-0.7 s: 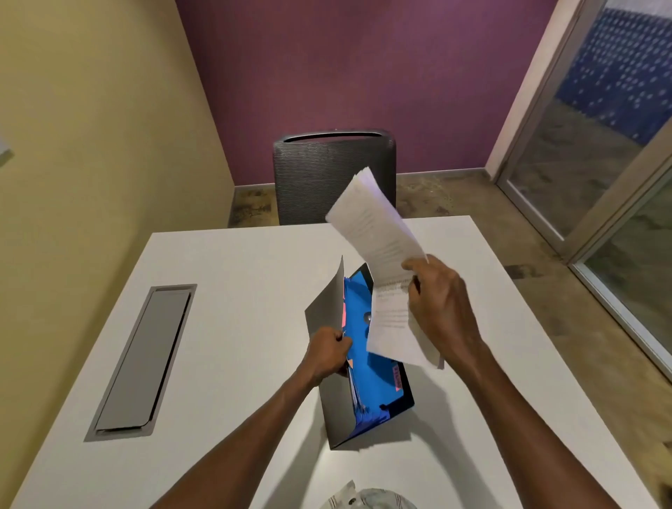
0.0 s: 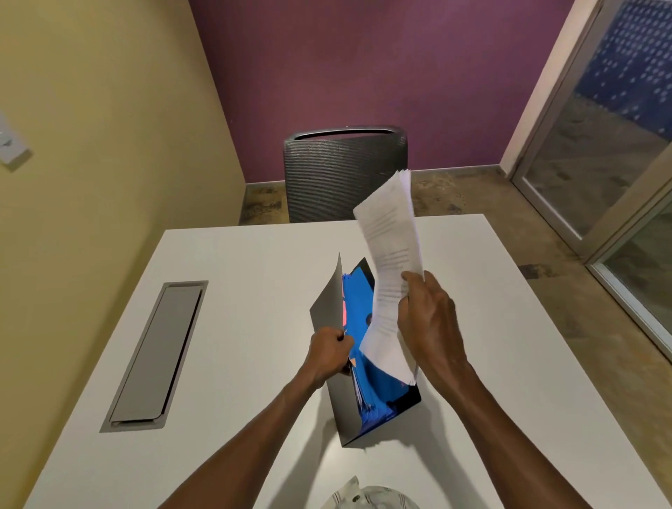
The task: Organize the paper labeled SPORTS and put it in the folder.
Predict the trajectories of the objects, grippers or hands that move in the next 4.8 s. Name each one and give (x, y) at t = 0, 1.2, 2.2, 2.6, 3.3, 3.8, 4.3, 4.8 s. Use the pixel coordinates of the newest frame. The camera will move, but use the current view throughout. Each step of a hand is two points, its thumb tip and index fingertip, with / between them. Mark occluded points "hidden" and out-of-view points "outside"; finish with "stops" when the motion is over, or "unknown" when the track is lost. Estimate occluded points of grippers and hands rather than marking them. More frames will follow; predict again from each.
white printed papers: (395, 277) (358, 318) (349, 336) (350, 344) (351, 353) hidden hidden hidden
black expanding folder with blue pockets: (359, 355) (354, 353) (350, 351) (349, 351) (343, 360) (354, 369) (342, 365) (341, 366)
left hand: (349, 337)/(346, 350) (339, 341)/(337, 353) (332, 344)/(331, 361) (323, 344)/(318, 359) (332, 349)/(327, 358) (351, 364)/(343, 365) (326, 387)/(332, 367) (326, 391)/(333, 366)
right hand: (397, 296)/(404, 275) (366, 330)/(367, 333) (359, 335)/(354, 325) (379, 306)/(383, 291) (369, 324)/(373, 332) (406, 354)/(398, 357) (385, 356)/(391, 366) (379, 364)/(376, 369)

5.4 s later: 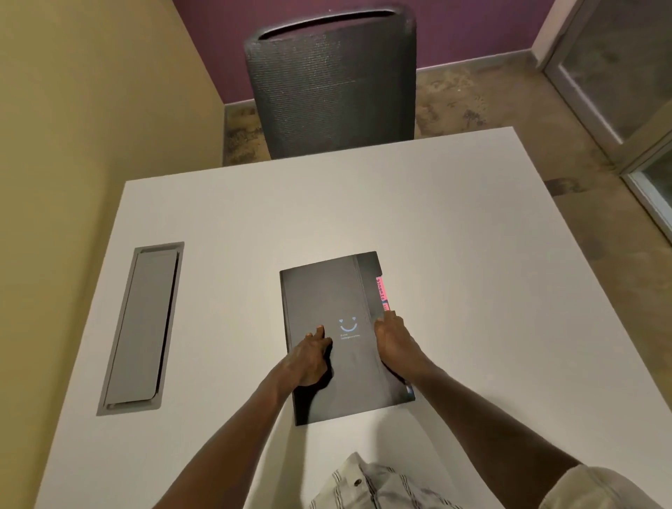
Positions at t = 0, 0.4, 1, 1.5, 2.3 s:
black expanding folder with blue pockets: (342, 334) (342, 335) (321, 351) (191, 385) (138, 398)
left hand: (317, 357)/(326, 343) (291, 345)/(287, 338) (270, 357)/(274, 362) (128, 394)/(126, 378) (93, 409)/(95, 400)
right hand: (385, 333)/(382, 328) (402, 324)/(417, 325) (363, 342)/(379, 345) (240, 372)/(246, 371) (196, 385)/(188, 386)

